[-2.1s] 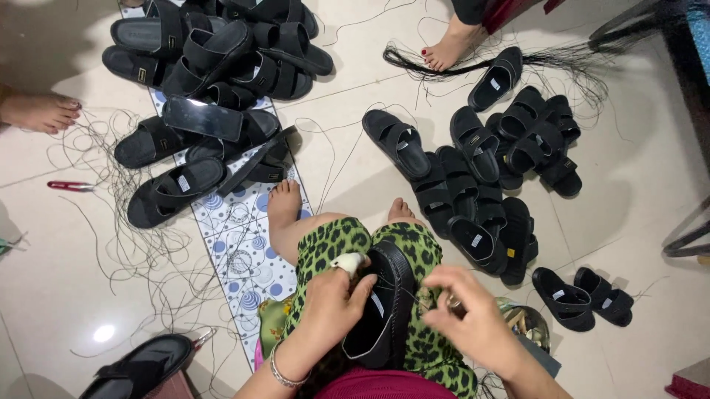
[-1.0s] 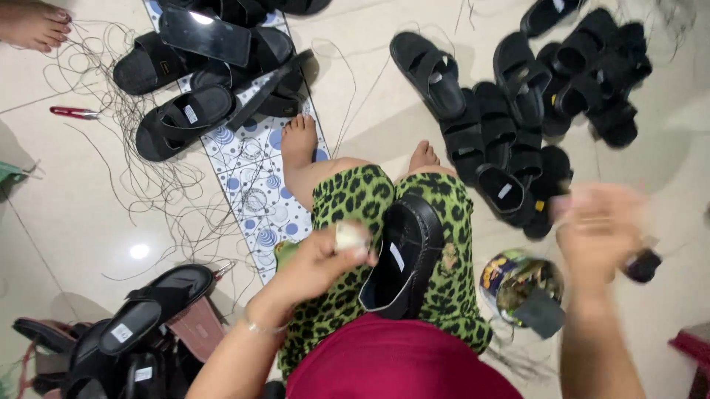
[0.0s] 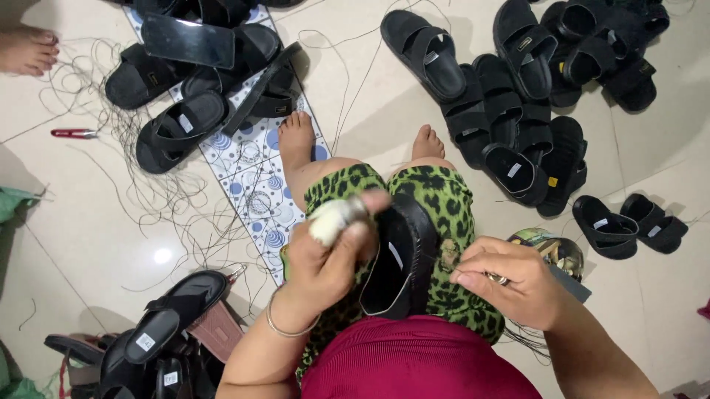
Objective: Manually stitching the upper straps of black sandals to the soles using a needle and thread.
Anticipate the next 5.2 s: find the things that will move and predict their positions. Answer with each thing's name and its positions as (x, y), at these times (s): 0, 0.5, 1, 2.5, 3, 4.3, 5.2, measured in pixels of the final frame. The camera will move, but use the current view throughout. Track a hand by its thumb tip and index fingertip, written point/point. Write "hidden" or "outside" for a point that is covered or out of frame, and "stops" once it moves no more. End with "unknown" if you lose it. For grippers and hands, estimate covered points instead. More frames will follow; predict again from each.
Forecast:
black sandal: (401, 255) (401, 255) (401, 255) (400, 274) (411, 260) (398, 270) (392, 273)
stitching awl with wooden handle: (494, 277) (484, 235) (518, 213) (419, 241) (427, 241) (476, 292) (482, 269)
black stitching thread: (427, 249) (387, 232) (240, 233) hidden hidden (435, 270) (410, 250)
left hand: (365, 223)/(384, 201) (320, 178)/(340, 173) (177, 209)/(191, 224) (425, 269)/(408, 193) (405, 268)/(407, 252) (388, 229)/(374, 248) (304, 234)/(341, 227)
right hand: (462, 280)/(453, 277) (481, 210)/(476, 243) (510, 212)/(507, 161) (452, 249)/(442, 239) (436, 246)/(437, 229) (456, 284)/(457, 303) (458, 261)/(449, 242)

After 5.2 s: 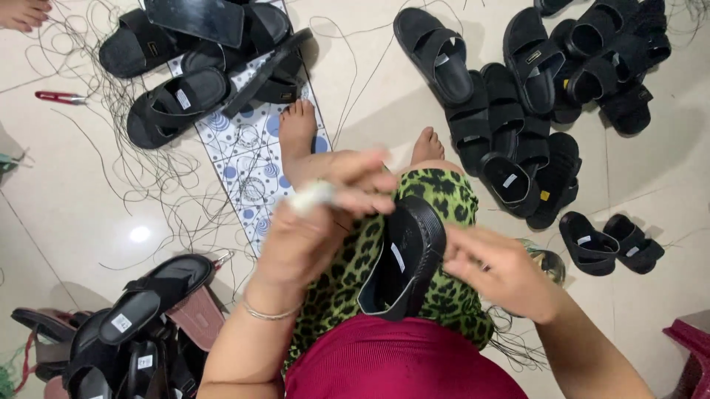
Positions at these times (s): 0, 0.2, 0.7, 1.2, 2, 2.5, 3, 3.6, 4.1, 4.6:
stitching awl with wooden handle: (479, 264) (493, 273) (526, 232) (467, 248) (439, 238) (422, 240) (496, 261) (703, 174) (497, 273) (520, 257)
black stitching thread: (416, 238) (449, 262) (426, 253) (402, 245) hidden hidden (445, 257) (370, 231) (290, 204) (343, 224)
left hand: (318, 211)/(356, 207) (202, 141)/(246, 149) (355, 245)/(358, 232) (388, 228)/(358, 190) (416, 253)/(412, 241) (400, 252)/(409, 231) (410, 243)/(376, 262) (370, 264)/(369, 252) (231, 159)/(273, 163) (437, 271)/(429, 234)
right hand: (457, 254)/(449, 235) (474, 259)/(458, 275) (497, 258)/(490, 197) (486, 268)/(449, 242) (452, 246)/(449, 230) (449, 254)/(438, 231) (476, 270)/(463, 264) (666, 152)/(665, 152) (464, 272)/(449, 270) (484, 260)/(472, 257)

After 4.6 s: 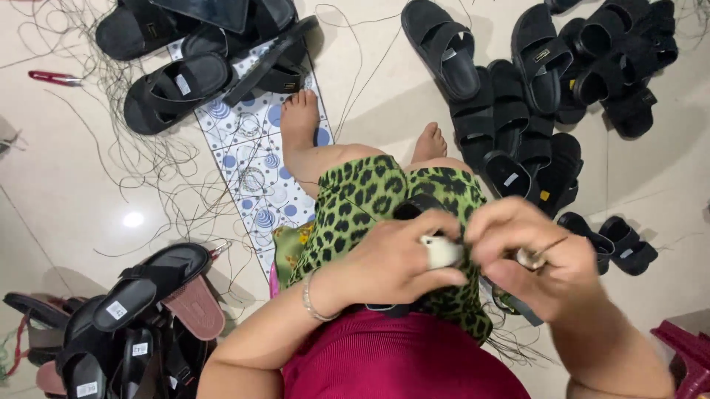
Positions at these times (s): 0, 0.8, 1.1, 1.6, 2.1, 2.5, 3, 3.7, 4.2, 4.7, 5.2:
black sandal: (408, 249) (415, 262) (414, 263) (427, 241) (411, 265) (406, 263) (403, 268) (407, 266) (407, 266) (414, 258) (414, 262)
stitching awl with wooden handle: (530, 258) (491, 248) (449, 239) (444, 233) (543, 258) (535, 283) (479, 271) (543, 217) (489, 229) (471, 217) (460, 257)
black stitching thread: (352, 221) (423, 248) (424, 247) (426, 246) (428, 245) (454, 261) (439, 263) (400, 240) (375, 225) (357, 205) (345, 219)
left hand: (444, 270)/(437, 233) (444, 275)/(420, 202) (445, 266)/(426, 203) (426, 283)/(436, 269) (403, 242)/(412, 213) (396, 240)/(403, 210) (386, 236)/(391, 215) (374, 254)/(398, 241) (259, 155)/(298, 173) (287, 199)/(295, 200) (324, 241)/(296, 210)
right hand: (494, 261)/(481, 257) (507, 263)/(463, 237) (458, 247)/(466, 235) (459, 243)/(460, 232) (530, 268)/(502, 238) (505, 287)/(510, 301) (448, 272)/(427, 263) (522, 206)/(526, 173) (478, 193)/(472, 231) (428, 220)/(437, 179) (448, 235)/(444, 214)

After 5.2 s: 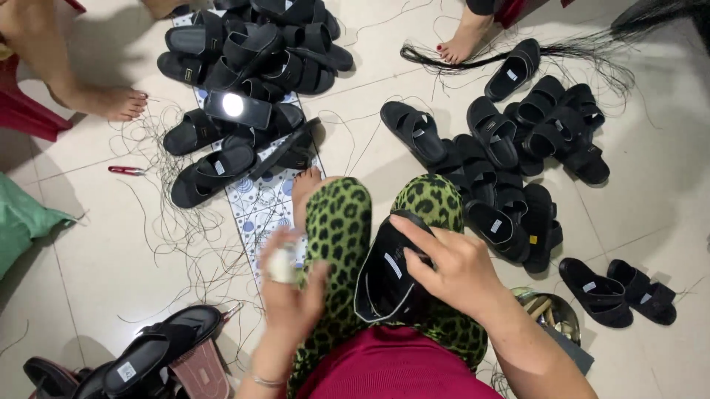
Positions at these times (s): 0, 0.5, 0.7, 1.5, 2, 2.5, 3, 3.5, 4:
black sandal: (392, 269) (388, 239) (391, 256) (402, 262) (400, 263) (394, 250) (403, 267) (399, 267) (394, 267)
stitching awl with wooden handle: (426, 258) (432, 244) (420, 255) (458, 272) (411, 263) (420, 260) (456, 278) (466, 299) (468, 259)
black stitching thread: (341, 257) (332, 271) (321, 270) hidden hidden hidden (418, 275) hidden hidden
left hand: (321, 264)/(297, 235) (302, 289)/(301, 282) (242, 285)/(230, 304) (411, 288)/(396, 227) (413, 287)/(395, 224) (404, 292)/(413, 279) (395, 277)/(402, 242) (383, 262)/(386, 235) (371, 287)/(379, 267)
right hand: (416, 244)/(404, 222) (416, 227)/(418, 201) (405, 252)/(407, 214) (462, 287)/(430, 265) (425, 267)/(425, 259) (429, 265)/(423, 246) (471, 289)/(437, 257) (448, 281)/(448, 298) (456, 250)/(458, 251)

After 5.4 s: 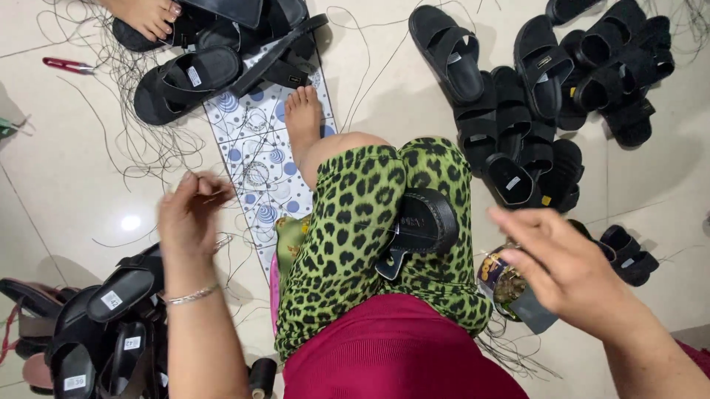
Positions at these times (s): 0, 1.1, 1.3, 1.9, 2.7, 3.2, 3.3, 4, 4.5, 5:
black sandal: (417, 229) (432, 223) (423, 221) (431, 231) (415, 233) stops
stitching awl with wooden handle: (521, 246) (458, 233) (454, 235) (531, 250) (489, 263) (448, 278) (497, 252) (498, 265) (526, 232) (487, 242)
black stitching thread: hidden hidden hidden hidden (413, 247) (399, 243) (397, 243) (372, 237) (387, 239) (400, 240)
left hand: (198, 180)/(206, 197) (436, 250)/(433, 210) (430, 270)/(431, 260) (423, 237)/(440, 198) (371, 225)/(380, 211) (421, 278)/(433, 264) (407, 266)/(420, 251) (190, 156)/(234, 165) (379, 245)/(383, 237) (323, 207)/(316, 184)
right hand: (508, 254)/(490, 214) (463, 238)/(463, 219) (466, 238)/(462, 217) (506, 268)/(492, 252) (464, 265)/(459, 259) (438, 255)/(433, 254) (482, 224)/(479, 230) (484, 250)/(467, 270) (503, 257)/(495, 201) (494, 260)/(457, 236)

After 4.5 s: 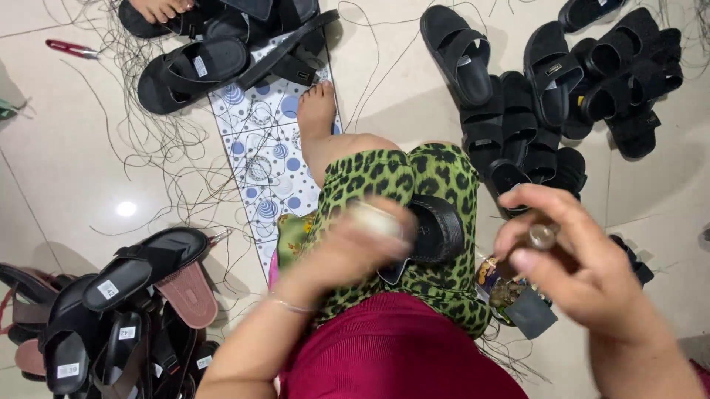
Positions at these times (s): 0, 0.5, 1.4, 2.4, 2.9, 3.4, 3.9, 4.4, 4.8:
black sandal: (428, 233) (428, 233) (431, 226) (428, 238) (430, 242) (430, 242) (430, 242) (424, 248) (436, 206)
stitching awl with wooden handle: (541, 236) (498, 244) (457, 239) (507, 268) (482, 268) (502, 247) (495, 230) (465, 229) (489, 247)
black stitching thread: (399, 236) (410, 238) hidden (435, 252) (412, 242) (391, 233) (371, 225) (365, 231) (360, 237)
left hand: (387, 241)/(391, 234) (333, 199)/(327, 175) (431, 284)/(442, 264) (410, 243)/(413, 216) (421, 273)/(435, 256) (344, 229)/(377, 211) (273, 170)/(306, 174) (178, 202)/(186, 220) (335, 239)/(315, 218)
right hand: (515, 260)/(511, 203) (503, 262)/(468, 237) (475, 248)/(468, 221) (477, 269)/(470, 263) (479, 245)/(474, 234) (479, 235)/(471, 207) (502, 200)/(490, 230) (435, 230)/(440, 182) (468, 223)/(501, 198)

